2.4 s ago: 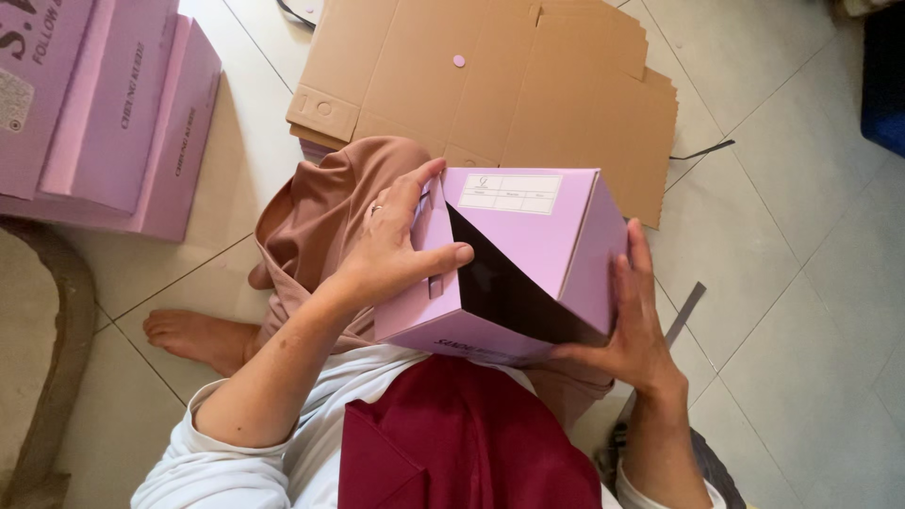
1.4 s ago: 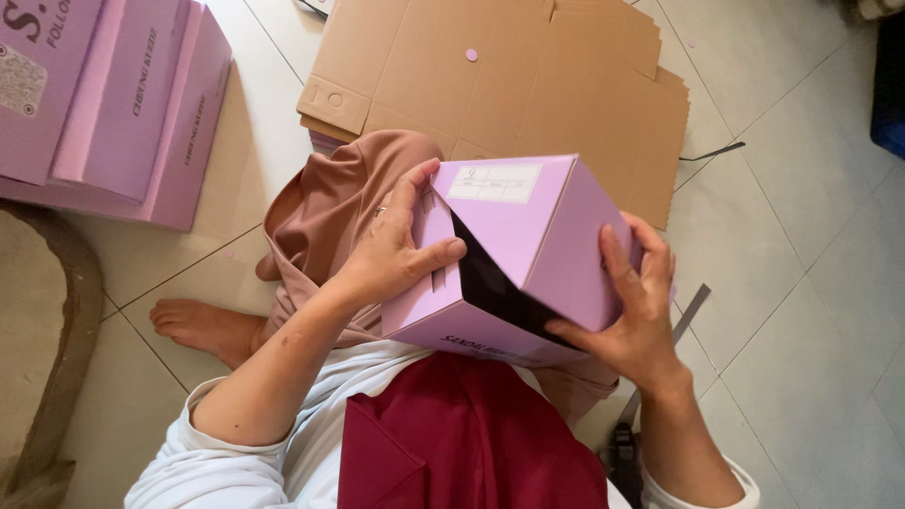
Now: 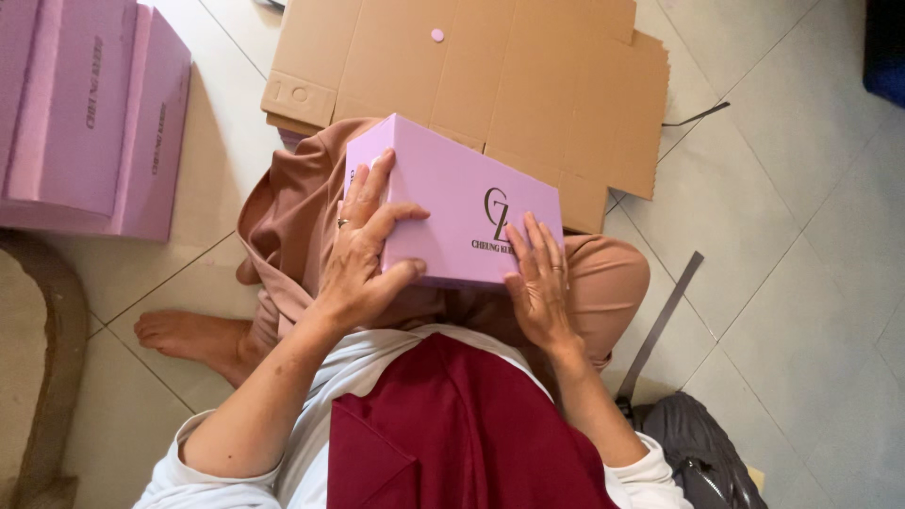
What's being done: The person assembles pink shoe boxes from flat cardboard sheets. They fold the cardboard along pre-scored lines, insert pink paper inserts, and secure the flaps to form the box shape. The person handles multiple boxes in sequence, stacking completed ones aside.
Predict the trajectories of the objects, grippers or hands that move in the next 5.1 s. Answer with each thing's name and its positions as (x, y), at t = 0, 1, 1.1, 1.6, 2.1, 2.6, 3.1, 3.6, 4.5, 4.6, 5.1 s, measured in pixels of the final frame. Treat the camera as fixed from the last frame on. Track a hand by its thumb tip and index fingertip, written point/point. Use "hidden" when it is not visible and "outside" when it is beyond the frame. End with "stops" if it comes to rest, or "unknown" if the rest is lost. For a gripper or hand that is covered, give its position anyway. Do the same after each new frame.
assembled pink shoe box: (455, 205) (400, 249) (394, 256) (351, 258) (383, 248) outside hidden hidden hidden hidden hidden
flat brown and pink cardboard box blank: (474, 73) (474, 73) (474, 73) (474, 73) (474, 73) (474, 73) (474, 73) (474, 73) (492, 32) stops
left hand: (414, 268)/(421, 216) (267, 344)/(227, 205) (272, 352)/(216, 204) (226, 330)/(236, 253) (225, 336)/(247, 252) outside outside (205, 38)/outside (524, 110)/(531, 113) (524, 100)/(533, 99) (526, 99)/(531, 57)
right hand: (508, 274)/(509, 229) (530, 284)/(531, 234) (529, 285)/(528, 237) (489, 316)/(517, 212) (534, 298)/(544, 217) (571, 268)/(561, 215) (562, 234)/(569, 196) (541, 189)/(547, 135) (565, 127)/(554, 121) (573, 118)/(575, 114) (562, 105)/(565, 64)

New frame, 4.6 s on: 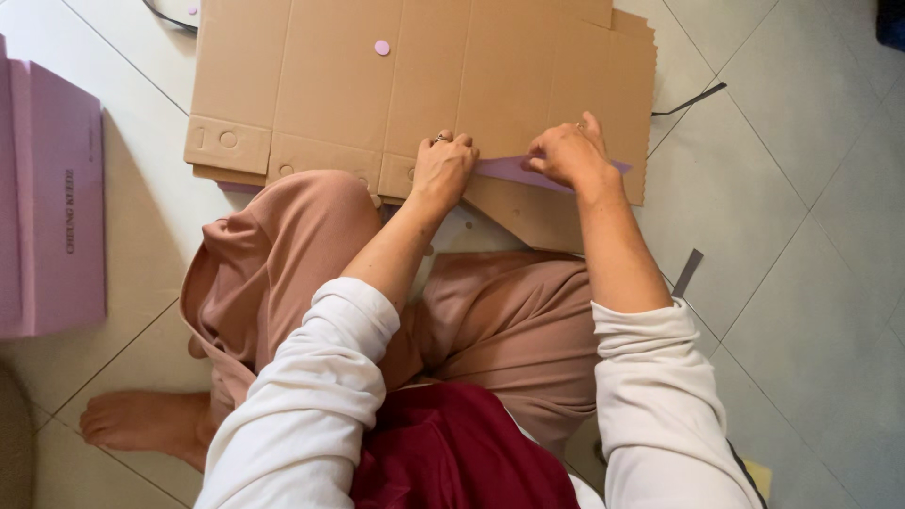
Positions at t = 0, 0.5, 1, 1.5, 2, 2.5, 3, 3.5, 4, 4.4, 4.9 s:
flat brown and pink cardboard box blank: (428, 68) (428, 65) (425, 82) (482, 94) (458, 150) (474, 110) (482, 87) stops
left hand: (467, 160)/(478, 157) (472, 153)/(473, 105) (422, 192)/(456, 157) (456, 186)/(477, 154) (434, 254)/(443, 254) (470, 194)/(463, 171) (365, 183)/(397, 115) (368, 204)/(400, 118) (375, 206)/(400, 119) (376, 189)/(401, 116) (367, 169)/(381, 112)
right hand: (530, 169)/(534, 162) (520, 148)/(521, 99) (524, 185)/(529, 171) (602, 212)/(607, 214) (563, 310)/(568, 291) (487, 202)/(500, 202) (473, 180)/(477, 160) (483, 148)/(493, 149) (482, 141)/(503, 136) (459, 157)/(471, 117) (460, 157)/(475, 135)

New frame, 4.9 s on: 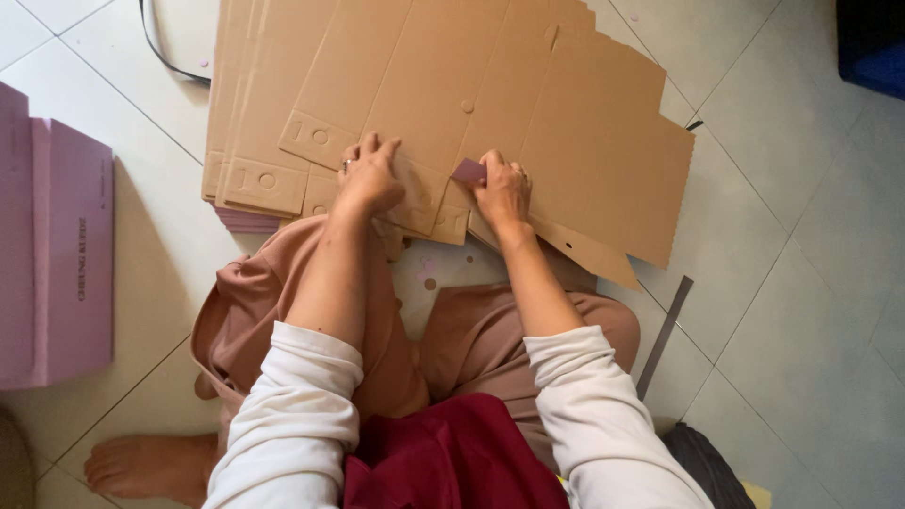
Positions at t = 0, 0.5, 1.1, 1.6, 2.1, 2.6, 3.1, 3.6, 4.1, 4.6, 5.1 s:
flat brown and pink cardboard box blank: (491, 113) (485, 115) (480, 114) (477, 110) (474, 105) (482, 121) (499, 139) (507, 143) (522, 144) (520, 147) (519, 128)
left hand: (388, 189)/(400, 138) (340, 134)/(337, 96) (328, 117)/(268, 99) (325, 98)/(291, 109) (430, 178)/(418, 123) (382, 147)/(384, 122) (360, 146)/(303, 104) (337, 130)/(339, 95) (370, 152)/(397, 103) (397, 107)/(370, 115) (421, 133)/(413, 112)
right hand: (469, 177)/(483, 157) (425, 247)/(418, 171) (419, 231)/(413, 167) (452, 118)/(448, 124) (445, 135)/(462, 110) (469, 180)/(475, 181) (472, 180)/(475, 181) (486, 200)/(484, 198) (493, 220)/(497, 214) (483, 221)/(482, 218) (477, 181)/(477, 177)

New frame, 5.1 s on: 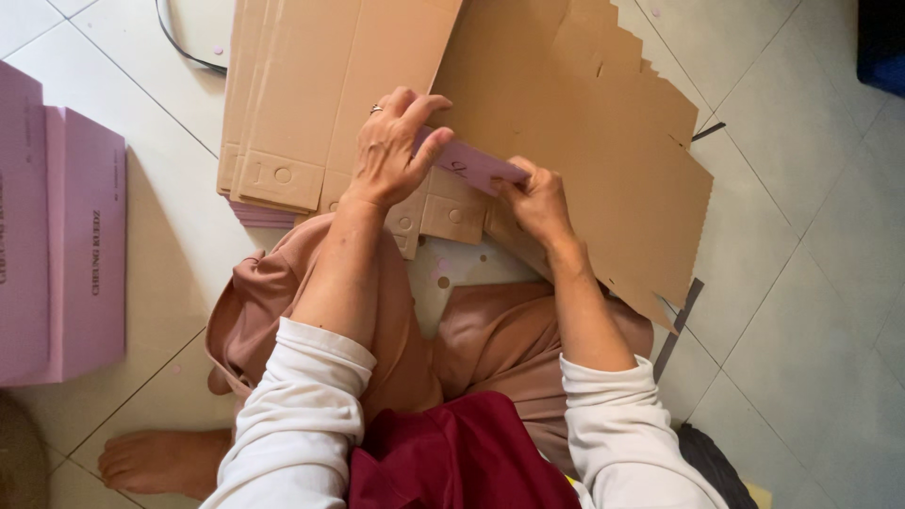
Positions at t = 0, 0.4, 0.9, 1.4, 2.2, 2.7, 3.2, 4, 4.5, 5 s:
flat brown and pink cardboard box blank: (544, 130) (536, 130) (533, 130) (533, 121) (515, 115) (493, 122) (492, 125) (494, 96) (485, 164) (508, 150)
left hand: (447, 133)/(438, 111) (415, 148)/(398, 125) (416, 151)/(405, 131) (423, 151)/(405, 136) (463, 160)/(409, 101) (392, 169)/(380, 99) (382, 166)/(382, 99) (418, 186)/(455, 138) (382, 206)/(407, 213) (423, 216)/(419, 188)
right hand: (497, 182)/(497, 177) (459, 196)/(472, 160) (519, 187)/(515, 184) (536, 199)/(561, 182) (504, 204)/(509, 195) (496, 314)/(475, 230) (538, 302)/(519, 253) (546, 182)/(541, 170) (704, 269)/(697, 217) (574, 279)/(569, 253)

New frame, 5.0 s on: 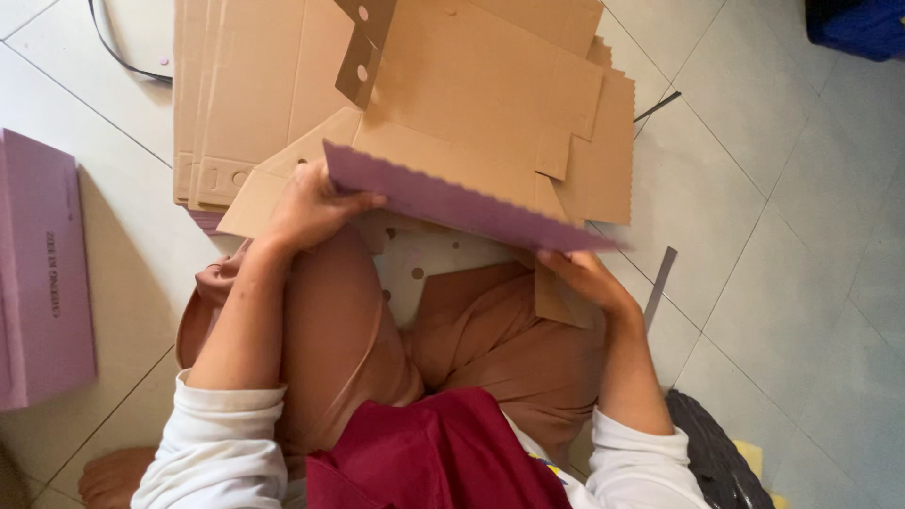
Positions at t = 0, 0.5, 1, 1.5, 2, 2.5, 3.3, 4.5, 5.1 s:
flat brown and pink cardboard box blank: (460, 127) (469, 126) (471, 123) (468, 122) (458, 126) (451, 122) (453, 126) (454, 97) (453, 97)
left hand: (379, 201)/(372, 173) (396, 174)/(352, 142) (396, 171)/(353, 131) (409, 165)/(353, 98) (394, 198)/(381, 160) (376, 202)/(375, 193) (395, 228)/(415, 224) (381, 166)/(319, 124) (373, 177)/(304, 119)
right hand: (541, 252)/(536, 229) (517, 207)/(529, 207) (511, 206)/(553, 167) (511, 232)/(583, 173) (510, 230)/(533, 197) (501, 243)/(510, 231) (473, 270)/(455, 223) (437, 252)/(435, 228) (437, 242)/(431, 234)

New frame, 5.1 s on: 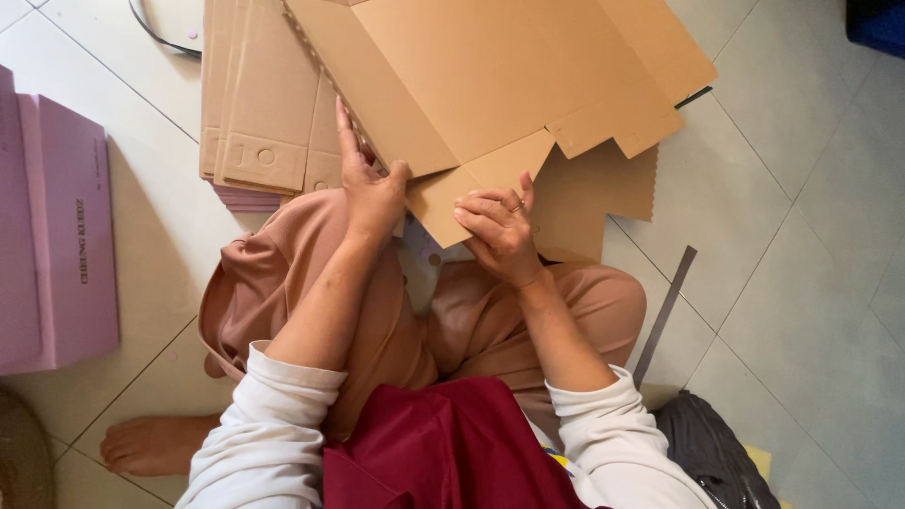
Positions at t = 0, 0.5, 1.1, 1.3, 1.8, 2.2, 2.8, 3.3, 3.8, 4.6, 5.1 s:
flat brown and pink cardboard box blank: (488, 78) (493, 84) (489, 80) (488, 81) (501, 73) (516, 81) (507, 79) (501, 79) (463, 98) (446, 90) (451, 95)
left hand: (401, 157)/(337, 93) (408, 164)/(349, 96) (414, 151)/(409, 151) (417, 155)/(410, 151) (440, 181)/(442, 183) (443, 195)/(449, 177) (487, 202)/(511, 156) (504, 209)/(511, 155) (431, 213)/(458, 138) (460, 177)/(484, 148) (469, 200)/(469, 183)
right hand: (462, 225)/(457, 217) (468, 220)/(469, 209) (482, 182)/(488, 180) (494, 173)/(504, 194) (471, 200)/(485, 195) (501, 213)/(505, 197) (554, 173)/(555, 155) (539, 172)/(555, 167) (462, 228)/(478, 174) (453, 171)/(459, 157) (508, 236)/(504, 178)

